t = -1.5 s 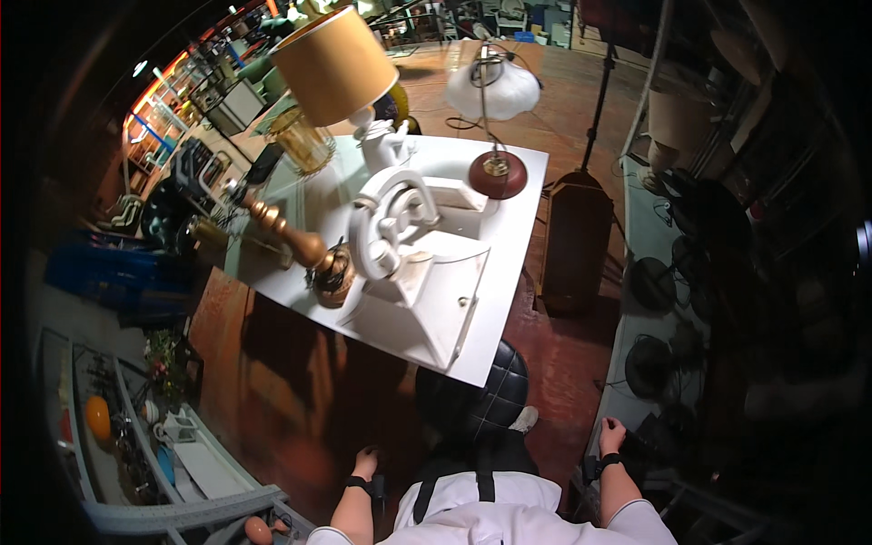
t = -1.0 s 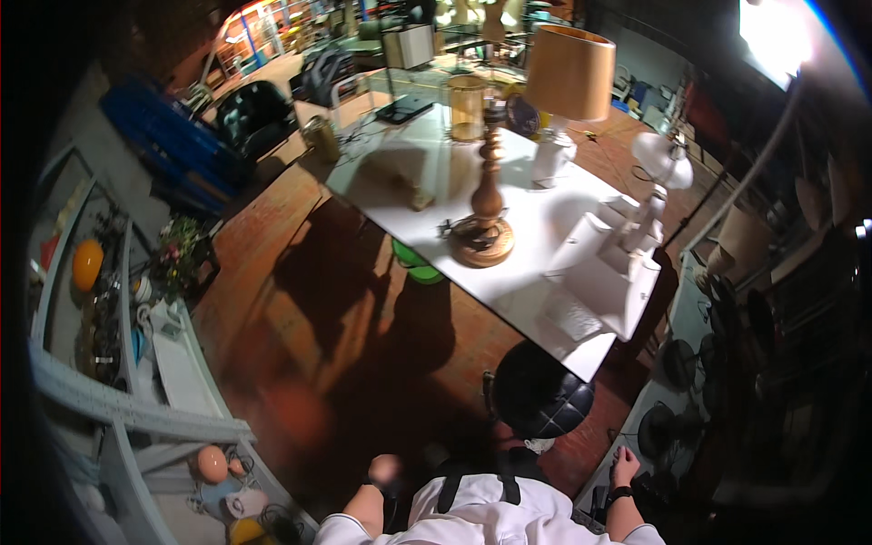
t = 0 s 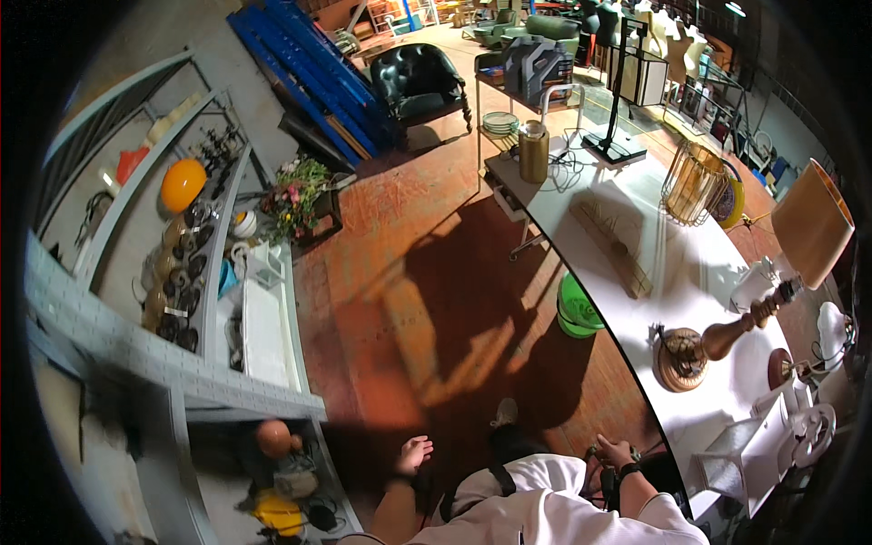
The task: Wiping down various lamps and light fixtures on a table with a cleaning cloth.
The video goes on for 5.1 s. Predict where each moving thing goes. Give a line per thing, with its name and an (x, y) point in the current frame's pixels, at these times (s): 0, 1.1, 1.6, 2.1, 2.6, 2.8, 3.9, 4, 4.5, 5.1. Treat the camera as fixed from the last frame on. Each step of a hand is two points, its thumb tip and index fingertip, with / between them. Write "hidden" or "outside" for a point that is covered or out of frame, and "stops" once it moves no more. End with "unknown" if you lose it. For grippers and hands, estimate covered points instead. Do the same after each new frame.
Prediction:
dark green cleaning cloth: (488, 63) (488, 63) (488, 63) (488, 63) (488, 63) (488, 63) (488, 63) (496, 57) (479, 59) (470, 110)
left hand: (423, 440)/(426, 437) (404, 258)/(405, 259) (418, 229)/(420, 232) (464, 196)/(467, 201) (466, 206)/(469, 208) (443, 204)/(448, 206) (499, 62)/(494, 51) (491, 64)/(488, 55) (464, 59)/(463, 55) (451, 102)/(456, 103)
right hand: (599, 439)/(599, 445) (542, 350)/(544, 369) (524, 316)/(525, 324) (467, 330)/(461, 328) (433, 320)/(428, 319) (433, 327)/(429, 325) (446, 346)/(446, 350) (442, 325)/(442, 330) (445, 347)/(440, 345) (520, 283)/(516, 287)

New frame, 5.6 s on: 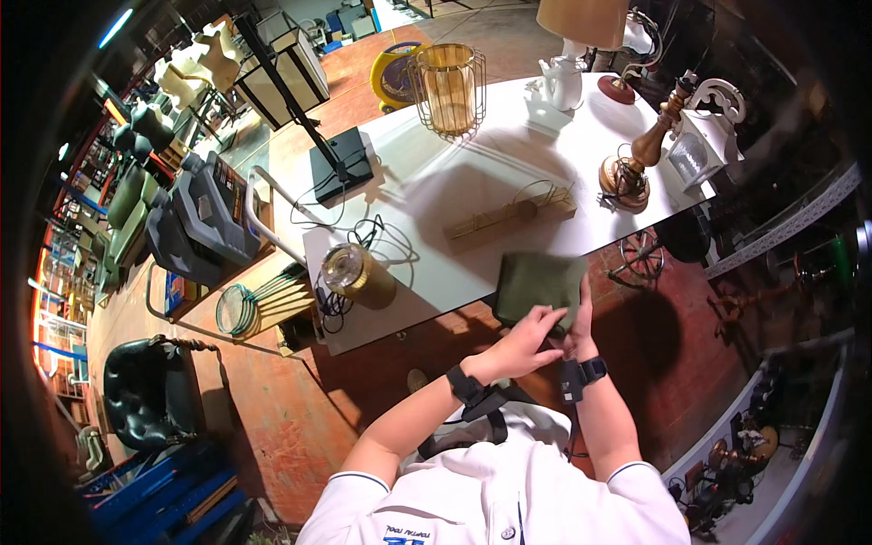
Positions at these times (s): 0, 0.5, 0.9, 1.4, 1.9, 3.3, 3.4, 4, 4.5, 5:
dark green cleaning cloth: (540, 289) (492, 270) (469, 280) (587, 247) (619, 235) (639, 230) (620, 238) (594, 247) (582, 235) (489, 282)
left hand: (559, 352)/(565, 315) (396, 384)/(394, 377) (410, 458)/(411, 458) (423, 412)/(421, 407) (444, 424)/(442, 423) (443, 425)/(442, 424) (444, 420)/(443, 419) (442, 415)/(438, 414) (436, 440)/(436, 438) (402, 452)/(404, 450)
right hand: (587, 277)/(551, 271) (479, 310)/(469, 284) (470, 321)/(456, 295) (581, 275)/(580, 248) (606, 248)/(616, 227) (625, 241)/(635, 219) (609, 251)/(615, 227) (596, 235)/(605, 220) (579, 257)/(583, 226) (486, 308)/(482, 277)

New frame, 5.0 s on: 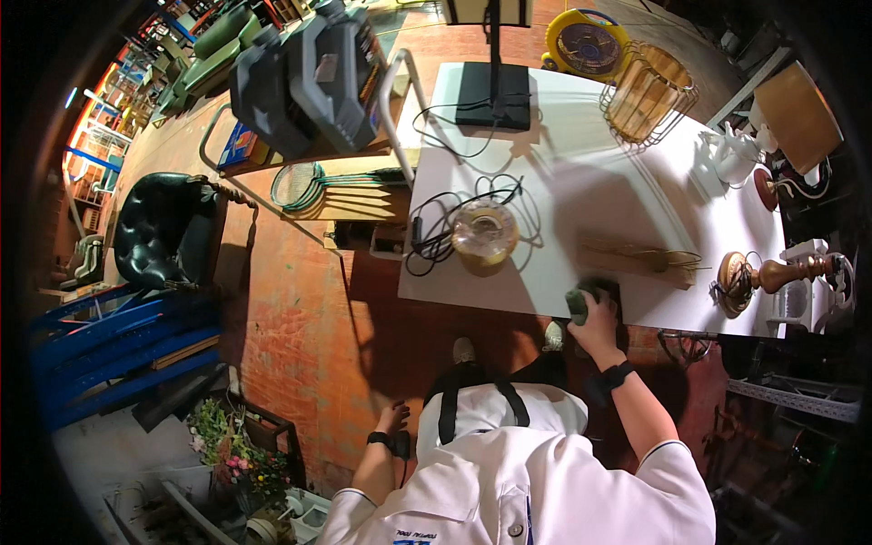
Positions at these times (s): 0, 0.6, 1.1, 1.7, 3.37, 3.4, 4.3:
dark green cleaning cloth: (587, 301) (449, 309) (425, 300) (540, 294) (511, 297) (526, 300) (651, 326)
left hand: (403, 402)/(405, 399) (393, 390)/(396, 388) (389, 411)/(393, 407) (380, 391)/(384, 386) (390, 387)/(393, 384) (390, 386)/(394, 384) (398, 364)/(400, 360)
right hand: (571, 324)/(584, 294) (458, 339)/(447, 306) (431, 330)/(414, 305) (552, 293)/(558, 265) (520, 326)/(523, 302) (534, 325)/(538, 301) (641, 345)/(653, 326)

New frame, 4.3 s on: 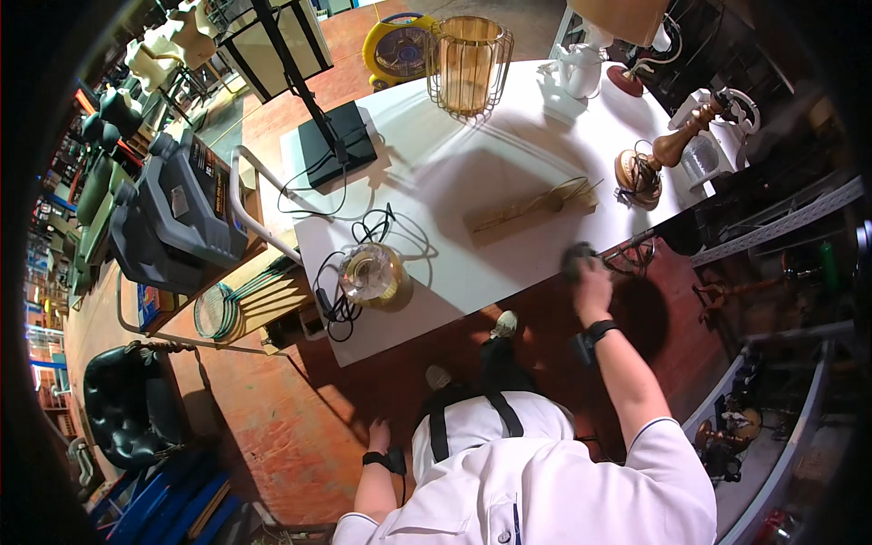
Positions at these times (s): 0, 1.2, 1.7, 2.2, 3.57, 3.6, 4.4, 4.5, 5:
dark green cleaning cloth: (579, 262) (577, 248) (608, 232) (629, 229) hidden hidden (591, 237) stops
left hand: (385, 422)/(385, 418) (459, 352)/(445, 347) (462, 309)/(442, 286) (485, 304)/(445, 282) (499, 299)/(440, 279) stops
right hand: (580, 283)/(581, 260) (584, 275)/(580, 251) (615, 257)/(613, 234) (627, 244)/(631, 228) unknown

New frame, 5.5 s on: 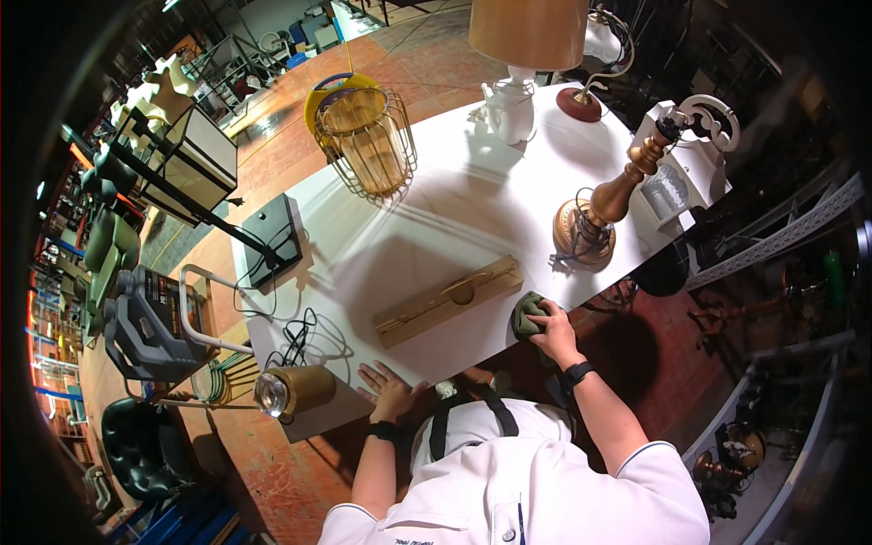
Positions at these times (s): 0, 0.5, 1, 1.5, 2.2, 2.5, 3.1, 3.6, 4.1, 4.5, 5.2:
dark green cleaning cloth: (528, 314) (529, 314) (531, 317) (532, 318) (625, 272) (646, 255) (614, 260) (653, 248) (652, 247) (643, 238) (662, 250)

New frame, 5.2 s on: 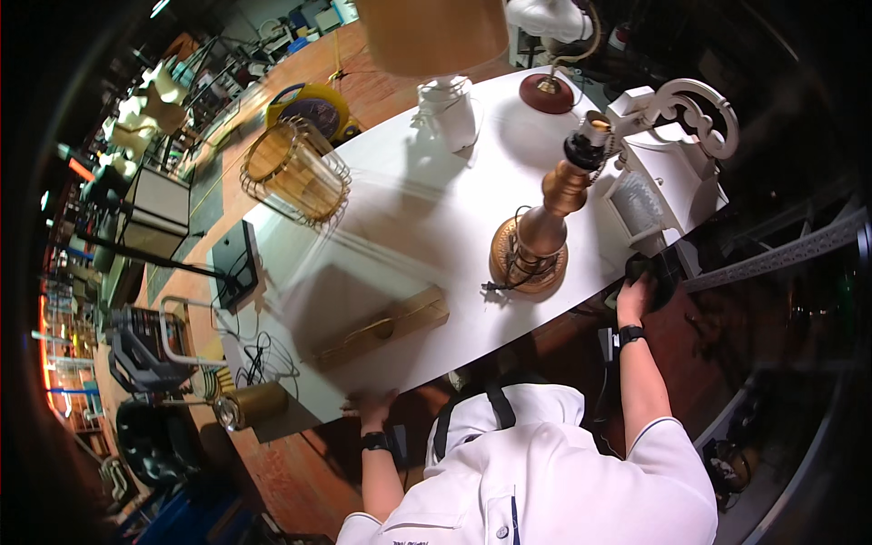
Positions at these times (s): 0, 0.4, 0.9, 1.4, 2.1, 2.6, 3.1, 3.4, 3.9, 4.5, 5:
dark green cleaning cloth: (639, 268) (629, 269) (579, 275) (490, 316) (465, 359) (440, 362) (418, 369) (364, 395) (323, 423) (305, 375) (319, 392)
left hand: (394, 391)/(365, 384) (398, 387)/(359, 383) (403, 386)/(360, 382) (403, 387)/(362, 382) (398, 393)/(353, 399) (469, 519)/(469, 521) (412, 494)/(414, 490) (417, 519)/(416, 515) (414, 514)/(418, 510) (405, 505)/(409, 501) (404, 499)/(408, 495)
right hand: (629, 281)/(645, 267) (619, 284)/(633, 268) (582, 297)/(584, 274) (504, 337)/(496, 312) (493, 368)/(471, 355) (462, 376)/(446, 355) (436, 385)/(424, 363) (379, 411)/(370, 392) (338, 431)/(322, 419) (306, 375)/(297, 362) (316, 391)/(309, 373)

